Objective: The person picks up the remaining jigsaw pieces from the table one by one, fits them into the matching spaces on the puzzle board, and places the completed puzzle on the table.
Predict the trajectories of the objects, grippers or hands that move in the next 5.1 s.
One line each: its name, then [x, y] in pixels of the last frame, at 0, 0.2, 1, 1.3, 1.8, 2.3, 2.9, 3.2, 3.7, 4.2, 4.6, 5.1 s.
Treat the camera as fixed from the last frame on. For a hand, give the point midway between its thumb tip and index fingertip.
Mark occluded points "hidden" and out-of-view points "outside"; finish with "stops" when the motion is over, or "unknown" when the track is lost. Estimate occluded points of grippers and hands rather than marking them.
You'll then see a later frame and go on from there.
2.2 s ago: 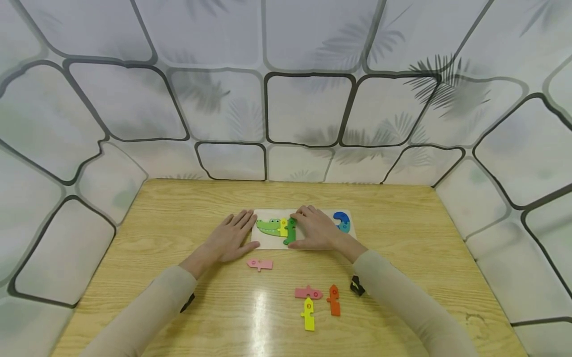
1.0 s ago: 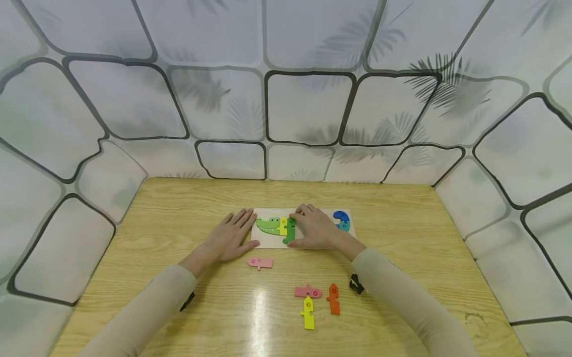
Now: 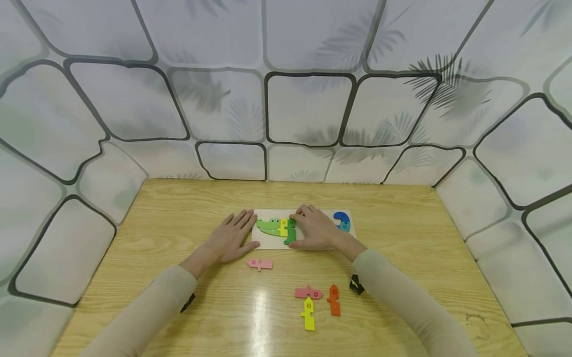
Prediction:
right hand: [288, 231] [288, 231] [287, 233] [287, 233] [288, 237] [290, 246] [295, 257] [297, 265] [298, 283] [299, 299] [301, 307] [305, 312]

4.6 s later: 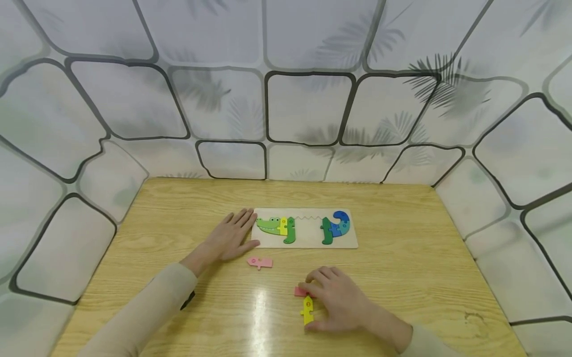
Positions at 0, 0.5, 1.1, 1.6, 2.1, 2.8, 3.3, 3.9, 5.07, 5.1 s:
yellow puzzle piece: [308, 312] [308, 312] [308, 313] [308, 313] [308, 313] [303, 320] [295, 321] stops
right hand: [300, 305] [304, 310] [307, 312] [308, 314] [309, 316] [303, 324] [295, 324] [290, 322] stops

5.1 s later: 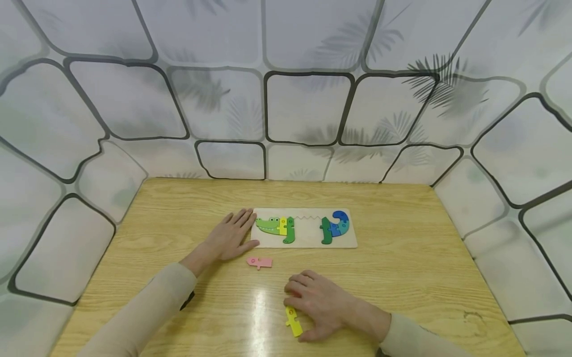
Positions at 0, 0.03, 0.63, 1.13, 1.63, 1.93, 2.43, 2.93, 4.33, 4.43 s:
yellow puzzle piece: [293, 320] [293, 320] [292, 317] [291, 308] [291, 298] [293, 291] [295, 278] [297, 265] [305, 238] [305, 237]
right hand: [289, 320] [289, 320] [288, 316] [288, 308] [288, 296] [289, 289] [292, 277] [294, 265] [304, 238] [304, 237]

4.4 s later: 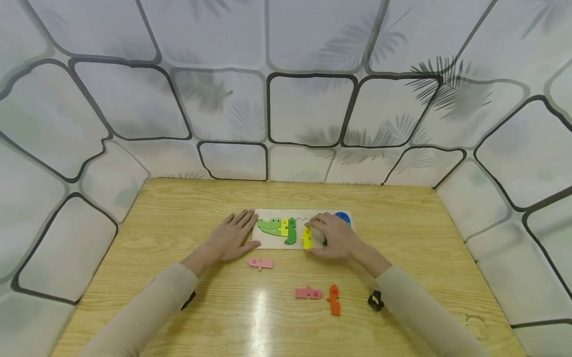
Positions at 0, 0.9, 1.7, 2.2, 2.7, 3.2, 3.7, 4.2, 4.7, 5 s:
yellow puzzle piece: [307, 238] [306, 232] [303, 228] stops
right hand: [305, 239] [303, 232] [301, 228] [300, 228] stops

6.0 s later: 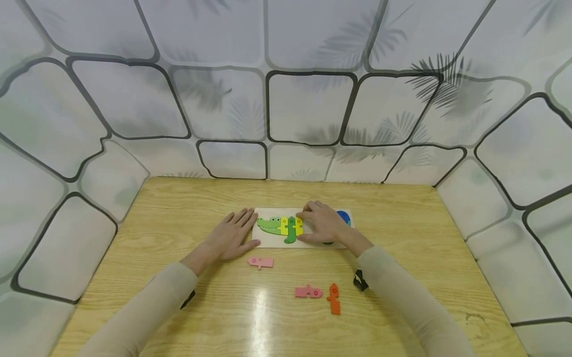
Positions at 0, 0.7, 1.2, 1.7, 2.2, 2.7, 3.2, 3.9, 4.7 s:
right hand: [296, 226] [296, 224] [299, 223] [304, 227] [309, 233] [315, 240] [319, 249] [323, 267] [327, 286]

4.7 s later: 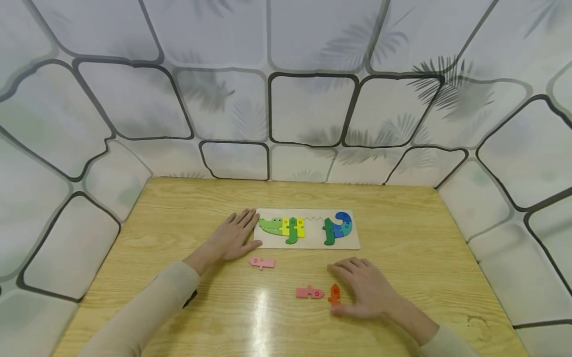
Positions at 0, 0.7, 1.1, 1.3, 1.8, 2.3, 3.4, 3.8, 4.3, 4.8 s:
right hand: [328, 286] [330, 292] [331, 294] [331, 294] [331, 295] [331, 296] [332, 299] [332, 299] [332, 296] [332, 290]

